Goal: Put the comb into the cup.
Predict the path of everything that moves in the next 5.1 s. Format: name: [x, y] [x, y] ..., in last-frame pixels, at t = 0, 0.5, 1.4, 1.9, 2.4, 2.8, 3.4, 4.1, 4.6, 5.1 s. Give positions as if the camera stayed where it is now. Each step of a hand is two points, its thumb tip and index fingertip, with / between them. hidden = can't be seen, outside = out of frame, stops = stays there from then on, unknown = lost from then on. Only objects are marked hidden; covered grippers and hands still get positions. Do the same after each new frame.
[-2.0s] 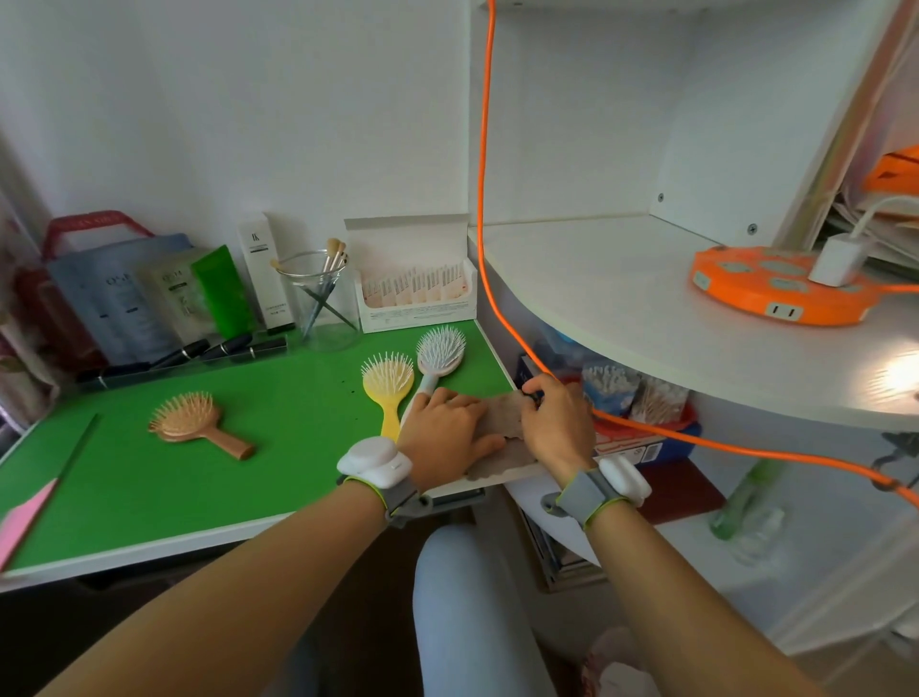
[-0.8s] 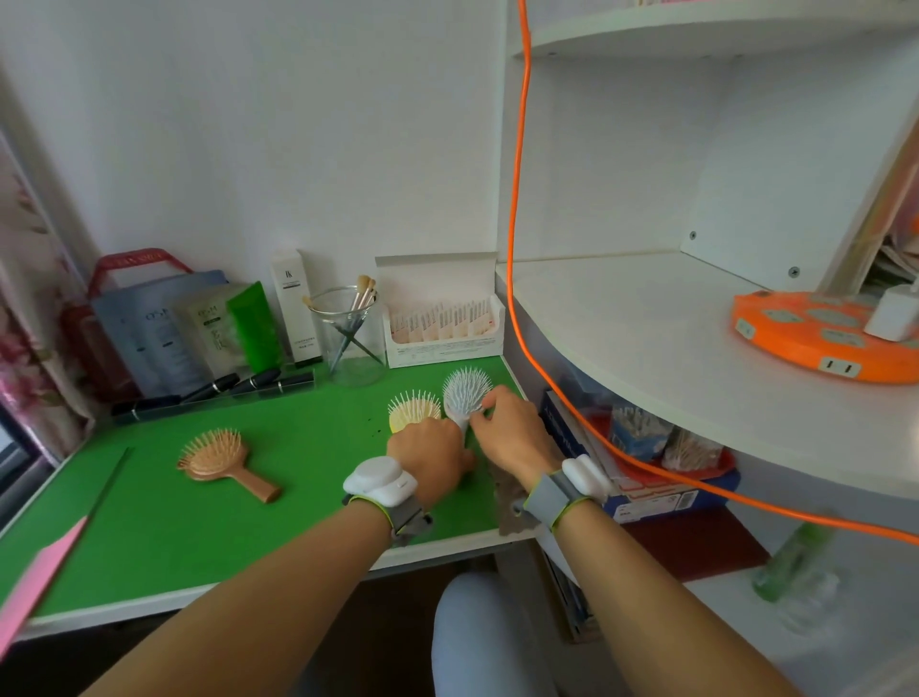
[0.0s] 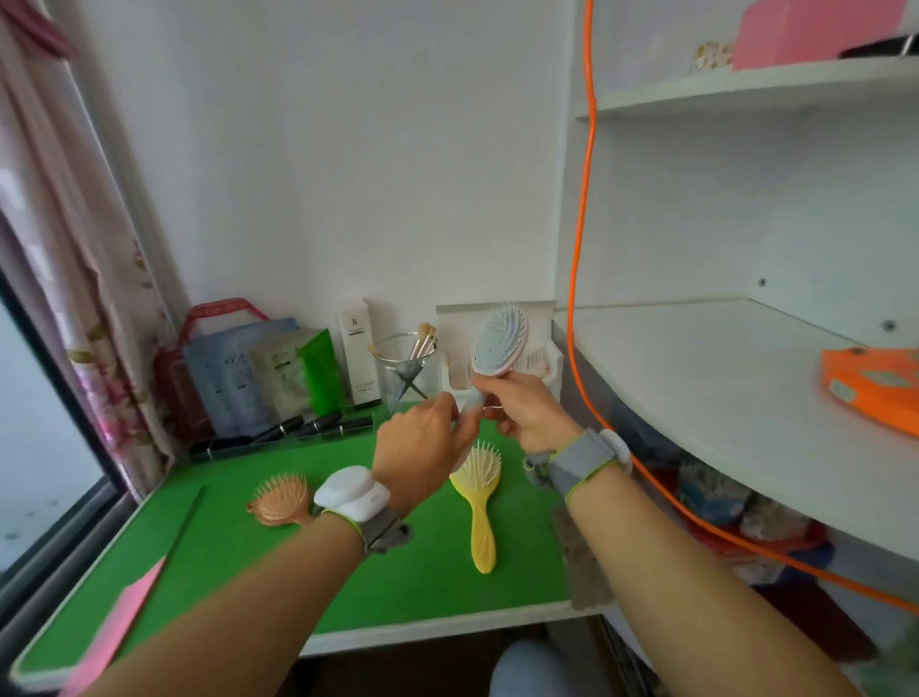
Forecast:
white and blue hairbrush: [488, 366] [461, 276] [421, 338] [400, 358] stops
yellow hairbrush: [478, 499] [478, 499] [478, 499] [478, 499] [478, 499] [478, 499] [450, 505] [340, 472] [328, 479] [364, 462]
wooden bear-shaped hairbrush: [287, 504] [287, 504] [287, 504] [287, 504] [287, 504] [287, 504] [287, 504] [287, 504] [309, 534] [292, 490]
left hand: [480, 406]/[449, 422] [395, 335]/[388, 346] [403, 342]/[391, 358] [437, 409]/[422, 420] [453, 451]/[442, 469] [443, 448]/[446, 449] [423, 454]/[422, 461] [365, 398]/[354, 419] [335, 504]/[285, 499] [310, 512]/[288, 512]
right hand: [471, 380]/[474, 385] [446, 285]/[452, 286] [425, 344]/[433, 336] [459, 396]/[468, 401] [478, 447]/[495, 453] [473, 450]/[488, 453] [448, 482]/[482, 444] [374, 479]/[381, 455] [365, 477]/[368, 468] [387, 467]/[399, 455]

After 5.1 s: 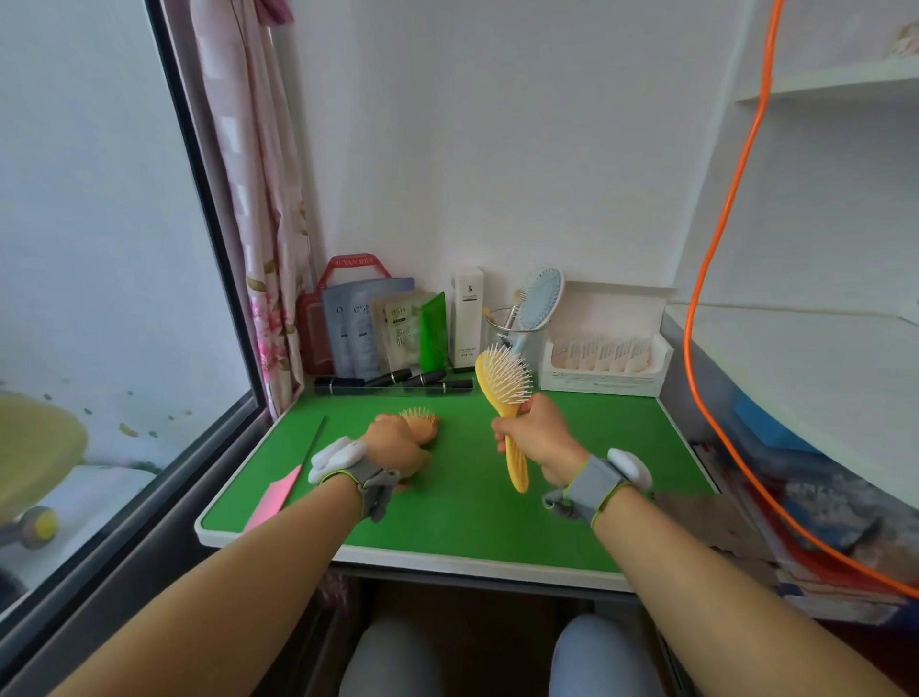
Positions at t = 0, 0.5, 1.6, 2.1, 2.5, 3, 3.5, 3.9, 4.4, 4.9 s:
yellow hairbrush: [508, 411] [537, 341] [537, 308] [533, 325] [524, 329] stops
wooden bear-shaped hairbrush: [415, 431] [465, 327] [501, 289] [505, 298] stops
pink tail comb: [286, 486] [286, 486] [286, 486] [286, 486] [286, 486] [286, 486] [286, 486] [286, 486] [273, 533] [353, 464]
left hand: [421, 456]/[402, 452] [470, 358]/[465, 370] [509, 319]/[502, 311] [507, 312]/[490, 301] [492, 315]/[490, 303] [464, 321]/[473, 318] [396, 373]/[408, 377] [313, 456]/[307, 463] [283, 474]/[284, 474] [350, 472]/[334, 469]
right hand: [497, 427]/[506, 419] [522, 352]/[540, 345] [523, 303]/[553, 292] [521, 317]/[561, 298] [524, 322]/[559, 300] [513, 318]/[528, 308] [426, 374]/[425, 378] [366, 444]/[361, 455] [336, 458]/[334, 467] [382, 464]/[345, 448]

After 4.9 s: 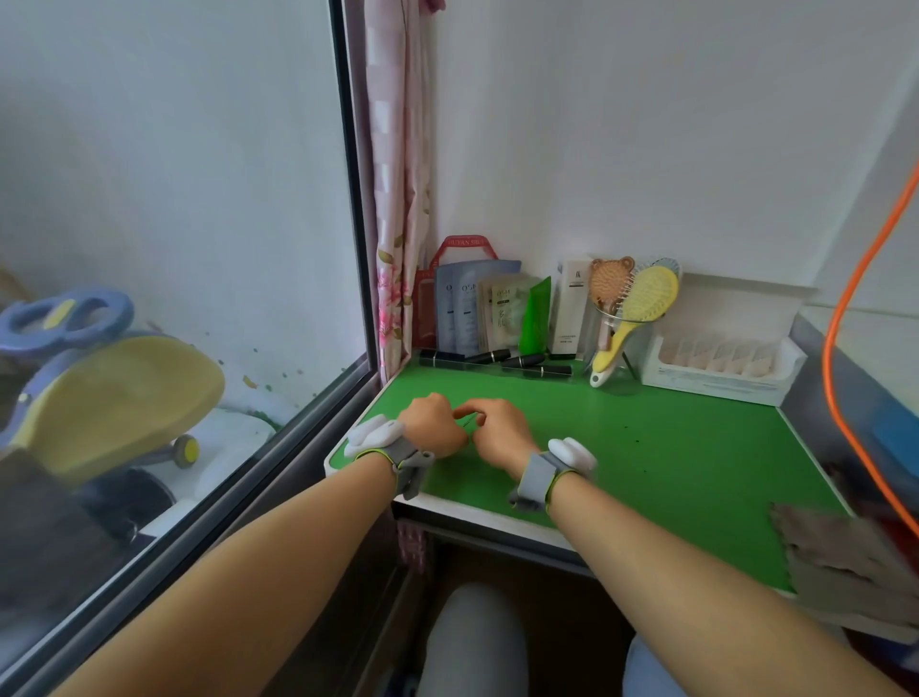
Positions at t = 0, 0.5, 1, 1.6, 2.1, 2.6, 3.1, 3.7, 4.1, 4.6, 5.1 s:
yellow hairbrush: [633, 316] [633, 316] [633, 316] [633, 316] [639, 314] [645, 295] stops
wooden bear-shaped hairbrush: [609, 289] [609, 289] [609, 289] [609, 289] [609, 289] [608, 287] [609, 278] [621, 263] stops
pink tail comb: [460, 430] [539, 376] [540, 314] [607, 231] [636, 200] [609, 221] [597, 222] [605, 245] [610, 277] [611, 277] [612, 269]
left hand: [458, 437]/[444, 432] [517, 374]/[526, 383] [547, 349]/[539, 353] [599, 262]/[600, 271] [625, 230]/[627, 239] [602, 248]/[602, 259] [595, 248]/[593, 260] [599, 271]/[599, 282] [601, 296]/[600, 303] [607, 301]/[602, 305] [610, 301]/[609, 303]
right hand: [487, 434]/[452, 415] [520, 396]/[520, 404] [533, 367]/[533, 397] [651, 310]/[649, 324] [656, 262]/[671, 250] [620, 263]/[626, 269] [634, 246]/[631, 250] [653, 241]/[647, 242] [653, 243]/[648, 245] [656, 247]/[656, 241] [675, 257]/[665, 269]

